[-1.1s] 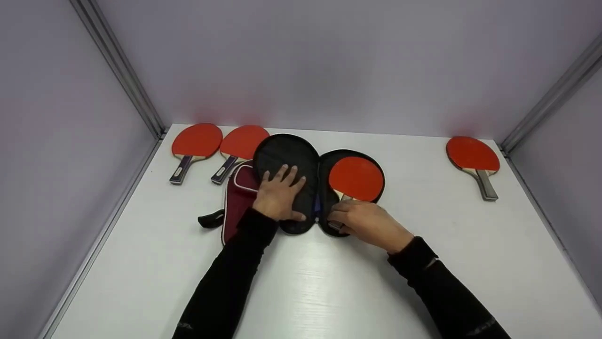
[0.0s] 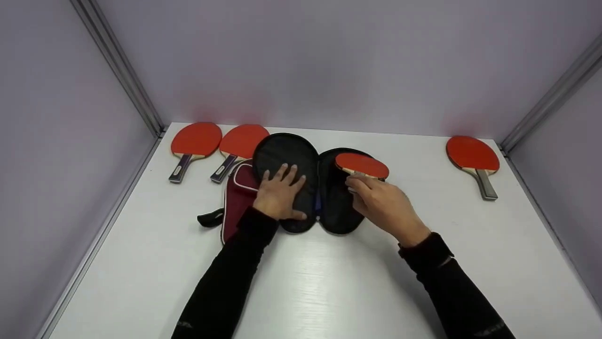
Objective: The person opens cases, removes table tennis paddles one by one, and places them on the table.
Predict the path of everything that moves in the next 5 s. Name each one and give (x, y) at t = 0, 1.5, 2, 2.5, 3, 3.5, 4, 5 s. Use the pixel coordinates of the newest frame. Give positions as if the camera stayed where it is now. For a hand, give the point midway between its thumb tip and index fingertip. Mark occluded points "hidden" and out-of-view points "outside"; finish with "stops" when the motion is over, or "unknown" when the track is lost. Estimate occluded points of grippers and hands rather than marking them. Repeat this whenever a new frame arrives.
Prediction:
red table tennis paddle with gray handle: (362, 169) (421, 147) (430, 149) (431, 150) (429, 151) (427, 159) stops
right hand: (352, 186) (431, 150) (441, 152) (443, 156) (435, 167) (430, 180) (425, 193) (422, 187)

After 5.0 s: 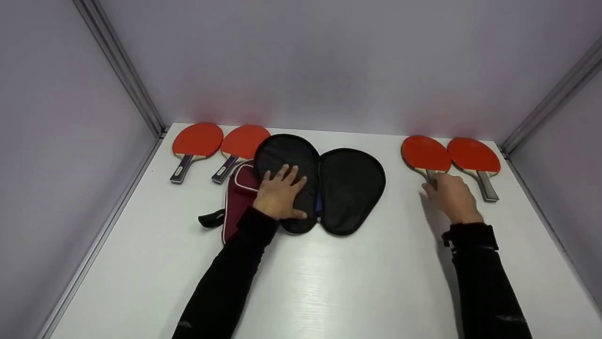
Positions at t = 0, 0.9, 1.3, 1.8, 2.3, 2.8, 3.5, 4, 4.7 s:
blue paddle case with black lining: (320, 185) (320, 184) (322, 184) (329, 183) (337, 184) (343, 185) (348, 184) (352, 189) hidden
left hand: (307, 195) (273, 156) (270, 151) (282, 143) (305, 146) (328, 165) (340, 202) (338, 222) unknown
right hand: (424, 189) (367, 209) (366, 213) (367, 213) (368, 212) (370, 209) (378, 201) (384, 203) unknown

